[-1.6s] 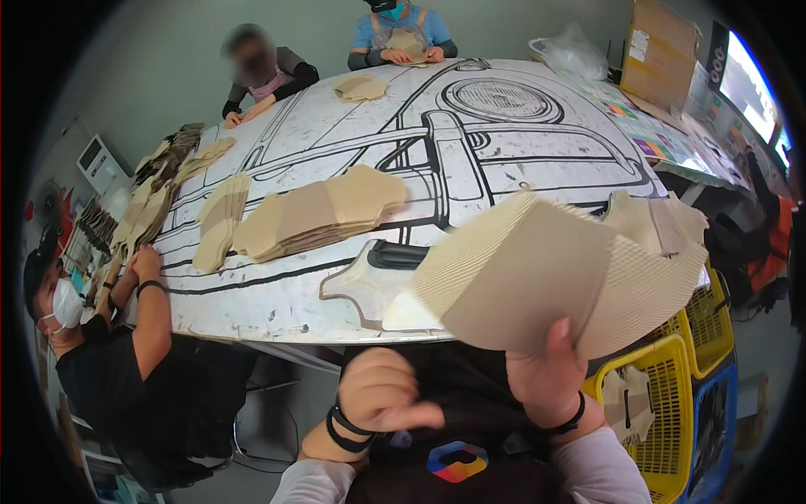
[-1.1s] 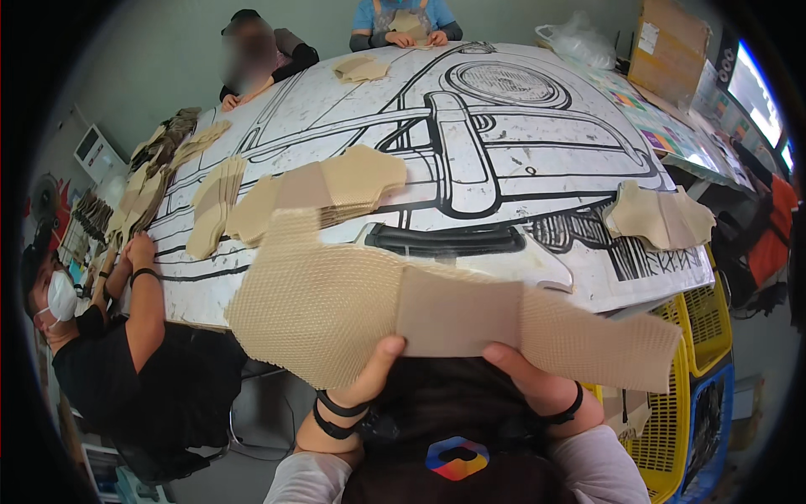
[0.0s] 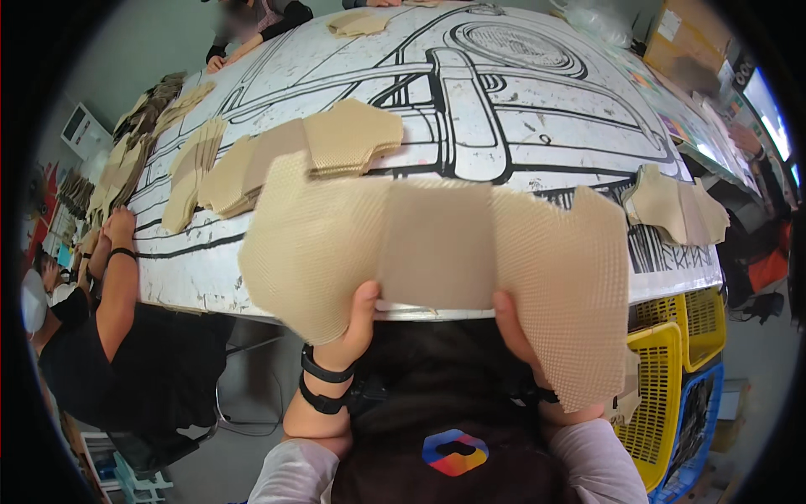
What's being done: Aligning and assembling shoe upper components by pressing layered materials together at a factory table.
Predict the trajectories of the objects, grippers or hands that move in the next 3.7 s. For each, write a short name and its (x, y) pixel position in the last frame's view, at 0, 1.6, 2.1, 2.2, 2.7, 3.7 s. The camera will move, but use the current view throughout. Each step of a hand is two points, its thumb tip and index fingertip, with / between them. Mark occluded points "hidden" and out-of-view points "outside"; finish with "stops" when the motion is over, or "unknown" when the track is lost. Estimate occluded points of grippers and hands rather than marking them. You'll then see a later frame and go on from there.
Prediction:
beige mesh lining with brown center panel: (437, 246) (207, 330) (228, 331) (231, 322) (221, 324) (208, 294)
off-white shoe upper with black collar: hidden (565, 86) outside hidden hidden hidden
off-white shoe upper with black collar: hidden hidden hidden (576, 54) (543, 62) (566, 89)
left hand: (368, 288)/(355, 254) (234, 289)/(239, 277) (256, 283)/(258, 261) (258, 278)/(261, 258) (245, 288)/(255, 270) (236, 285)/(244, 278)
right hand: (497, 290)/(513, 259) (593, 78)/(591, 78) outside outside (571, 93)/(574, 91) (618, 124)/(625, 125)

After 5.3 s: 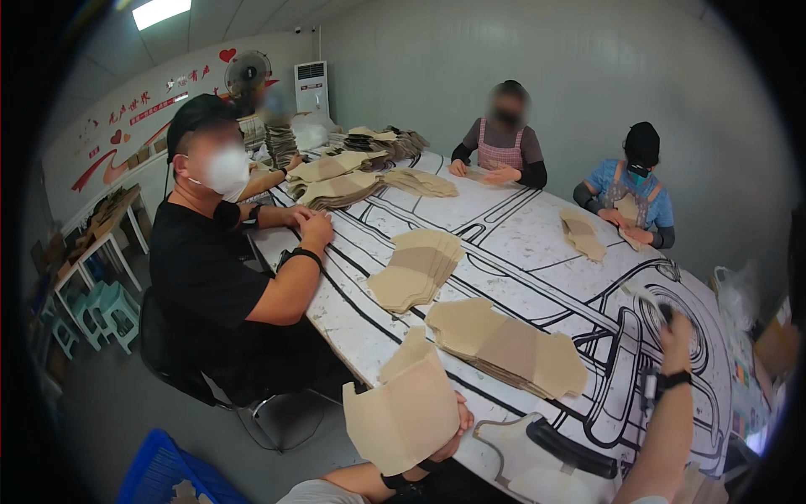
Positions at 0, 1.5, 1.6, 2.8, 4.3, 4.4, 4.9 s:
beige mesh lining with brown center panel: (403, 413) (582, 488) (580, 484) (570, 473) (564, 476) stops
left hand: (451, 417)/(461, 400) (516, 490)/(523, 470) (515, 488)/(521, 467) (524, 480)/(533, 463) (522, 488)/(531, 469) stops
right hand: (667, 323)/(667, 311) outside outside outside/(588, 492) (565, 503)/(582, 493) stops

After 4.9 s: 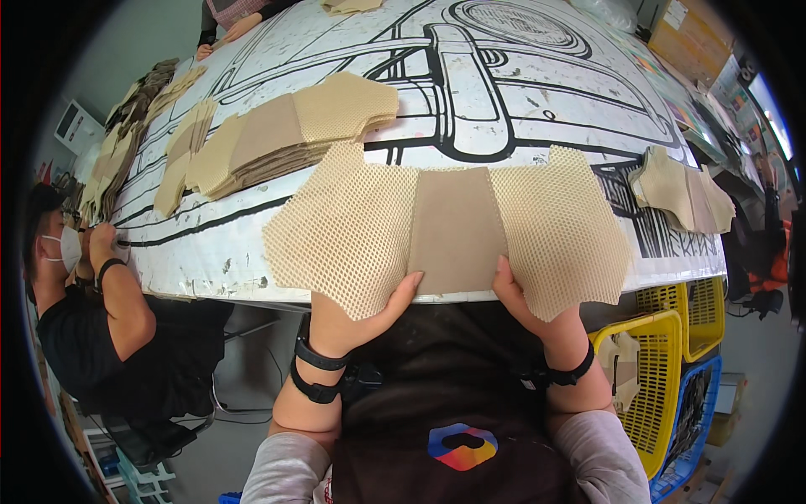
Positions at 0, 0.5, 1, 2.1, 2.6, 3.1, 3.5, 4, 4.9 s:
left hand: (412, 282)/(400, 249) (410, 279)/(402, 254) (396, 275)/(386, 250) (333, 266)/(313, 254) (347, 271)/(325, 253) (351, 283)/(335, 268) (356, 284)/(339, 263) (345, 276)/(330, 259) (348, 274)/(338, 264)
right hand: (500, 265)/(505, 241) (499, 267)/(504, 244) (536, 271)/(545, 242) (570, 257)/(608, 225) (563, 262)/(603, 224) (568, 261)/(604, 230) (568, 256)/(596, 229) (558, 268)/(581, 237) (563, 260)/(579, 240)

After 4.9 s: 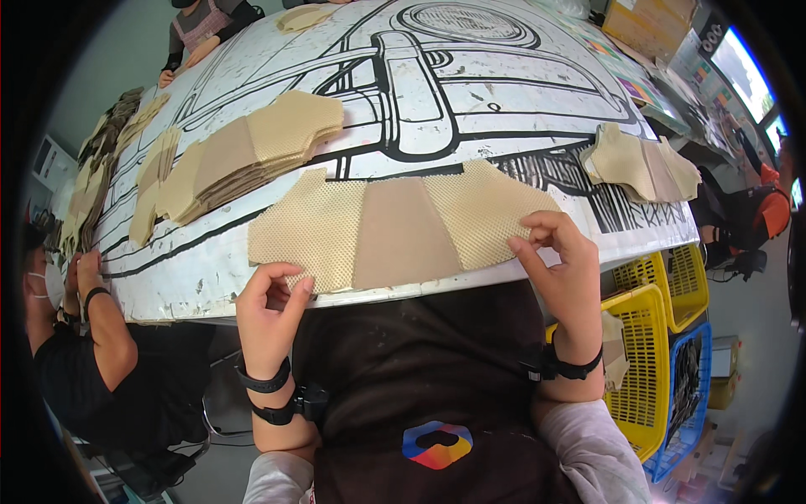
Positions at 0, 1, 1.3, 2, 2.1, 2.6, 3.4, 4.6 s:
left hand: (310, 282)/(299, 274) (308, 282)/(298, 272) (305, 281)/(295, 271) (294, 269)/(294, 258) (299, 271)/(295, 259) (309, 278)/(304, 271) (315, 285)/(310, 277) (323, 287)/(311, 273)
right hand: (515, 244)/(528, 222) (514, 237)/(528, 205) (511, 234)/(525, 206) (516, 235)/(535, 204) (515, 235)/(535, 201) (517, 237)/(532, 202) (406, 301)/(403, 292) (389, 275)/(385, 269)

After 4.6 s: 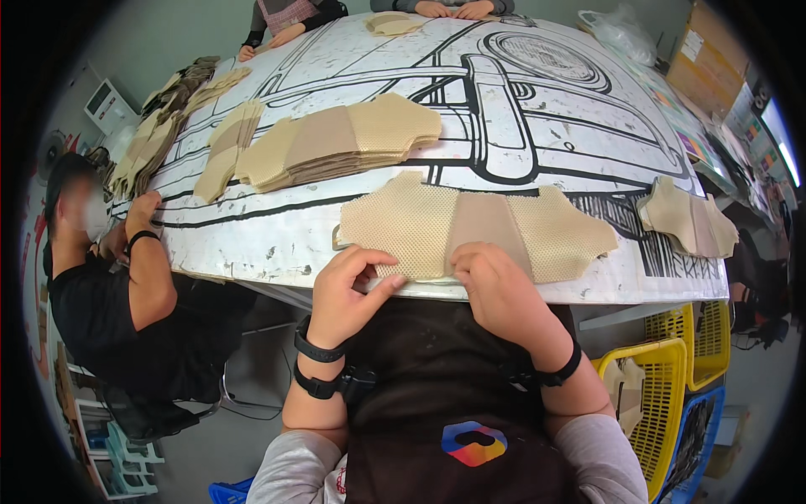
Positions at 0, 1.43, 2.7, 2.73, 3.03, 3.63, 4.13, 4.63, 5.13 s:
beige mesh lining with brown center panel: (485, 233) (486, 232) (486, 233) (484, 233) (485, 232) (485, 231) (484, 231) (484, 239) (456, 297)
left hand: (399, 278)/(391, 263) (387, 268)/(386, 253) (385, 267)/(383, 254) (386, 268)/(383, 254) (390, 275)/(387, 259) (379, 263)/(383, 248) (394, 276)/(404, 247) (385, 283)/(394, 273) (335, 307)/(325, 301)
right hand: (465, 278)/(463, 272) (464, 288)/(463, 278) (446, 303)/(427, 282) (446, 304)/(426, 282) (444, 306)/(424, 284) (443, 305)/(425, 283) (451, 297)/(437, 262) (509, 293)/(505, 277) (574, 311)/(562, 299)

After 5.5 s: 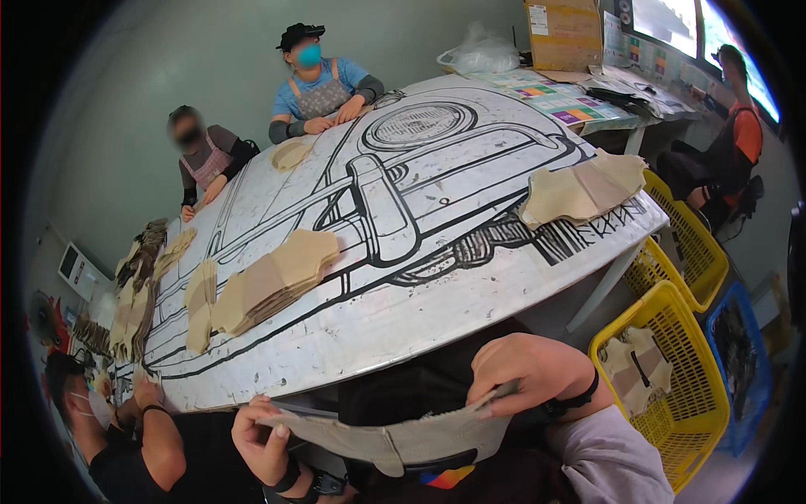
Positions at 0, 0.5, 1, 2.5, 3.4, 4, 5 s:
beige mesh lining with brown center panel: (381, 367) (394, 373) hidden (370, 321) (373, 314) stops
off-white shoe upper with black collar: (390, 442) (401, 399) (410, 392) hidden hidden hidden hidden
left hand: (285, 427)/(270, 414) (307, 394)/(297, 383) (347, 414)/(316, 374) (355, 371)/(349, 357) (352, 374)/(347, 362) (358, 370)/(347, 350) (359, 367)/(344, 348)
right hand: (487, 417)/(474, 406) (475, 369)/(474, 359) (505, 323)/(510, 320) (434, 347)/(417, 337) (373, 369)/(365, 361) (370, 359)/(367, 352) (365, 351)/(367, 346)

